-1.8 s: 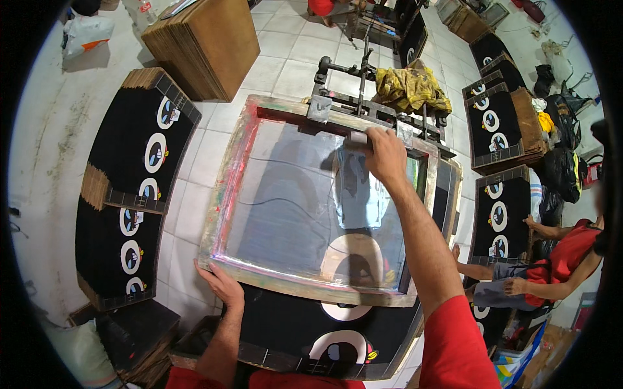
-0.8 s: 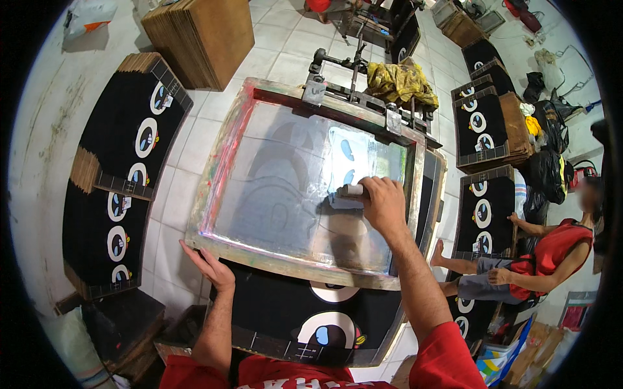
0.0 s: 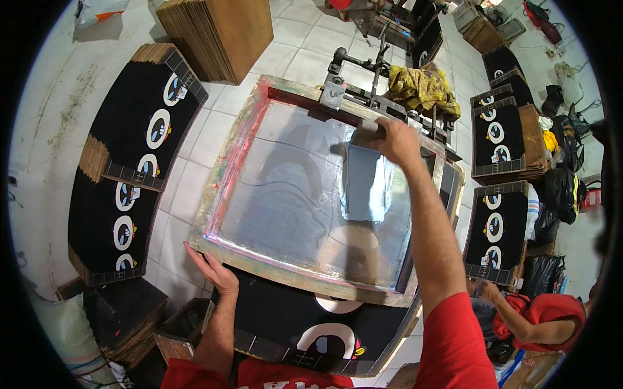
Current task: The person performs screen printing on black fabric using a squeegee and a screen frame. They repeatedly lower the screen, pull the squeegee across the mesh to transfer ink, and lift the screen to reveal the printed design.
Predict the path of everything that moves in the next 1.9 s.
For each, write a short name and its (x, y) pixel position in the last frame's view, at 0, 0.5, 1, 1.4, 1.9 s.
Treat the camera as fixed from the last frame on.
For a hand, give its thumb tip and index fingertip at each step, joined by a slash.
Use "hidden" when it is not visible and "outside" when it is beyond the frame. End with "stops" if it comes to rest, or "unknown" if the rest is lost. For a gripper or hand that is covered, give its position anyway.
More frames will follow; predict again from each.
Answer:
wooden screen printing frame: (313, 190) (322, 197) (354, 128) (390, 34) (414, 31)
small squeegee: (371, 133) (377, 245) (544, 149) (564, 57) (566, 51)
left hand: (206, 253)/(185, 241) (202, 248)/(186, 234) (142, 199)/(142, 173) (223, 300)/(229, 300) (245, 321)/(240, 312)
right hand: (374, 145)/(379, 126) (382, 267)/(381, 248) (541, 180)/(564, 157) unknown

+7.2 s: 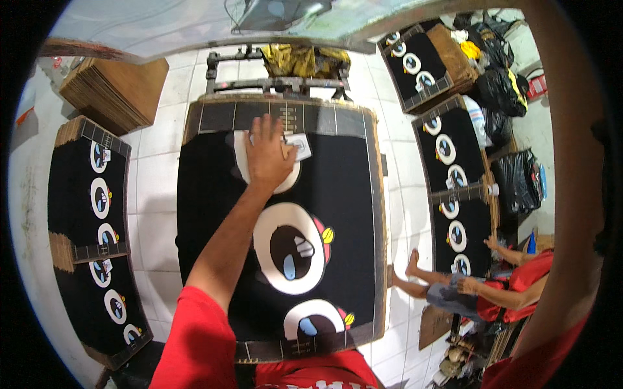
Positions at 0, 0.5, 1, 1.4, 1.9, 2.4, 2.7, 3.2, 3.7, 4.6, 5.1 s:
wooden screen printing frame: hidden hidden outside outside outside outside outside outside outside outside (183, 104)
left hand: (294, 147)/(278, 120) (310, 133)/(298, 114) (355, 145)/(347, 121) (444, 239)/(459, 213) (443, 235)/(458, 209) (438, 239)/(456, 210) (423, 241)/(440, 211) (380, 245)/(395, 213) (312, 294)/(312, 270) (189, 307)/(183, 298) (82, 263)/(82, 241)

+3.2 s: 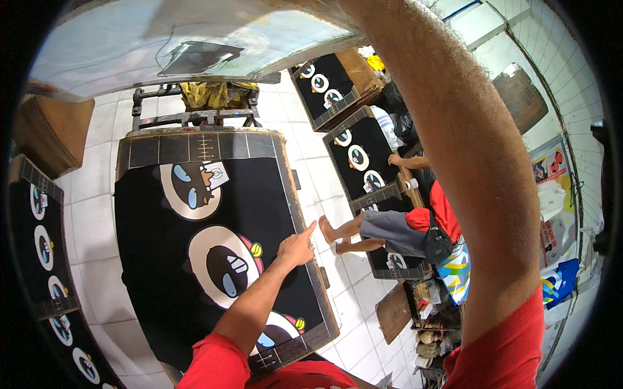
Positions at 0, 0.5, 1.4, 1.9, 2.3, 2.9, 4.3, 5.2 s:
wooden screen printing frame: (195, 41) (174, 44) (160, 37) (132, 138) (168, 216) stops
small squeegee: hidden hidden hidden (259, 30) (225, 241) (177, 149) (204, 216) (205, 211)
left hand: (307, 251)/(314, 221) (256, 305)/(250, 283) (151, 343)/(143, 335) (49, 303)/(45, 281) (89, 307)/(98, 296) (120, 319)/(110, 323) (120, 317)/(110, 320) (125, 325)/(110, 325)
right hand: outside outside outside (277, 55)/(287, 26) (248, 252)/(233, 234) (189, 153)/(180, 145) (218, 217)/(209, 211) (216, 210)/(207, 203)

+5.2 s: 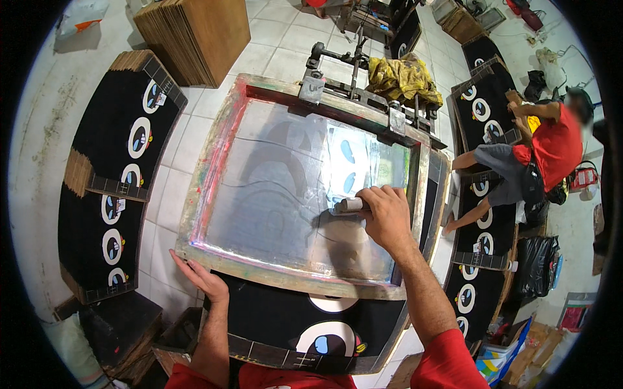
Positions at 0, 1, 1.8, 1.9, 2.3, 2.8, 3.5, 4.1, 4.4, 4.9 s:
wooden screen printing frame: (307, 185) (310, 190) (401, 11) (392, 4) (395, 9) (397, 5) (393, 28) (384, 20) (366, 10) (387, 12)
small squeegee: (355, 205) (363, 254) hidden hidden hidden hidden hidden (535, 11) (526, 10) (533, 11)
board with printed black fabric: hidden hidden hidden hidden hidden hidden hidden (133, 285) (56, 309) (171, 274)
left hand: (190, 260)/(172, 249) (184, 256)/(170, 243) (208, 264)/(203, 250) (205, 280)/(199, 268) (186, 290)/(191, 290) (232, 334)/(232, 332) (235, 325)/(232, 324) (99, 294)/(98, 292) unknown
right hand: (368, 209)/(363, 198) (370, 271)/(368, 253) unknown

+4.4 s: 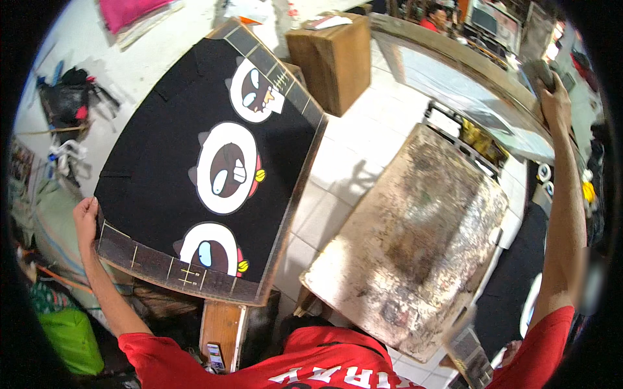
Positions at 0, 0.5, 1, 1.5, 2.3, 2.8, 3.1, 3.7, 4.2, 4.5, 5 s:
wooden screen printing frame: (462, 86) (472, 87) (475, 99) (471, 100) (466, 120) (422, 186) (412, 194) stops
small squeegee: (538, 78) (543, 77) (536, 102) (533, 106) (527, 113) (450, 209) (449, 174) (442, 194) (445, 182) (439, 207) (447, 196)
board with printed black fabric: (209, 170) (307, 211) (416, 242) stops
left hand: (97, 201)/(101, 208) (205, 270)/(208, 278) (312, 273)/(302, 257) (313, 271)/(299, 252) (322, 262)/(305, 243) (317, 186)/(325, 192) (321, 204)/(309, 206) (320, 207)/(306, 204) stops
right hand: (539, 77)/(550, 68) (541, 79)/(553, 70) (541, 91)/(550, 86) (540, 75)/(550, 67) (531, 131)/(537, 116) (456, 225)/(459, 208) (453, 180)/(453, 171) (449, 198)/(446, 189) (451, 189)/(449, 181) (447, 217)/(444, 207) (450, 203)/(451, 194)

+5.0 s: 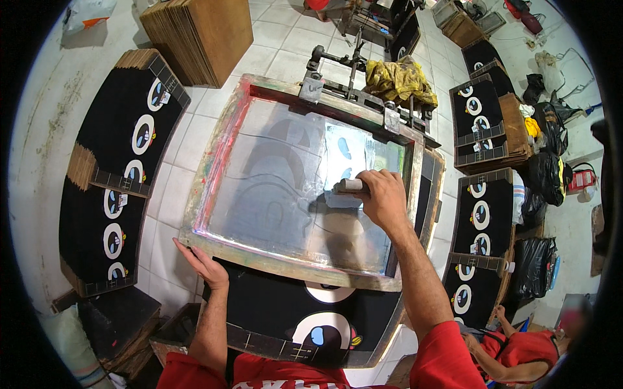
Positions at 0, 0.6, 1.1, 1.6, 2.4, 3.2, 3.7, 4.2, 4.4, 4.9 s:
wooden screen printing frame: (306, 181) (300, 182) (303, 181) (321, 133) (384, 24) (389, 39) (368, 29) (364, 29) (372, 29) (374, 38)
small squeegee: (354, 186) (349, 122) (354, 210) (499, 142) (545, 32) (538, 35) (521, 26) (516, 26) (520, 31) (528, 25)
board with printed black fabric: hidden hidden hidden hidden hidden (239, 243) (110, 227) (104, 223) (181, 239) (311, 244)
left hand: (194, 248)/(175, 238) (193, 249)/(175, 239) (195, 244)/(178, 234) (145, 201)/(135, 178) (248, 317)/(247, 312) (215, 309)/(213, 304) (57, 295)/(55, 292) (94, 344)/(95, 349) (129, 329)/(131, 337) (204, 300)/(202, 300)
right hand: (361, 194)/(360, 182) (352, 134)/(354, 113) (364, 228)/(360, 209) (496, 180)/(519, 154) (544, 36)/(558, 33) (537, 42)/(552, 37) (528, 32)/(538, 23) (524, 34)/(532, 22) (525, 38)/(535, 25) (532, 40)/(544, 26)

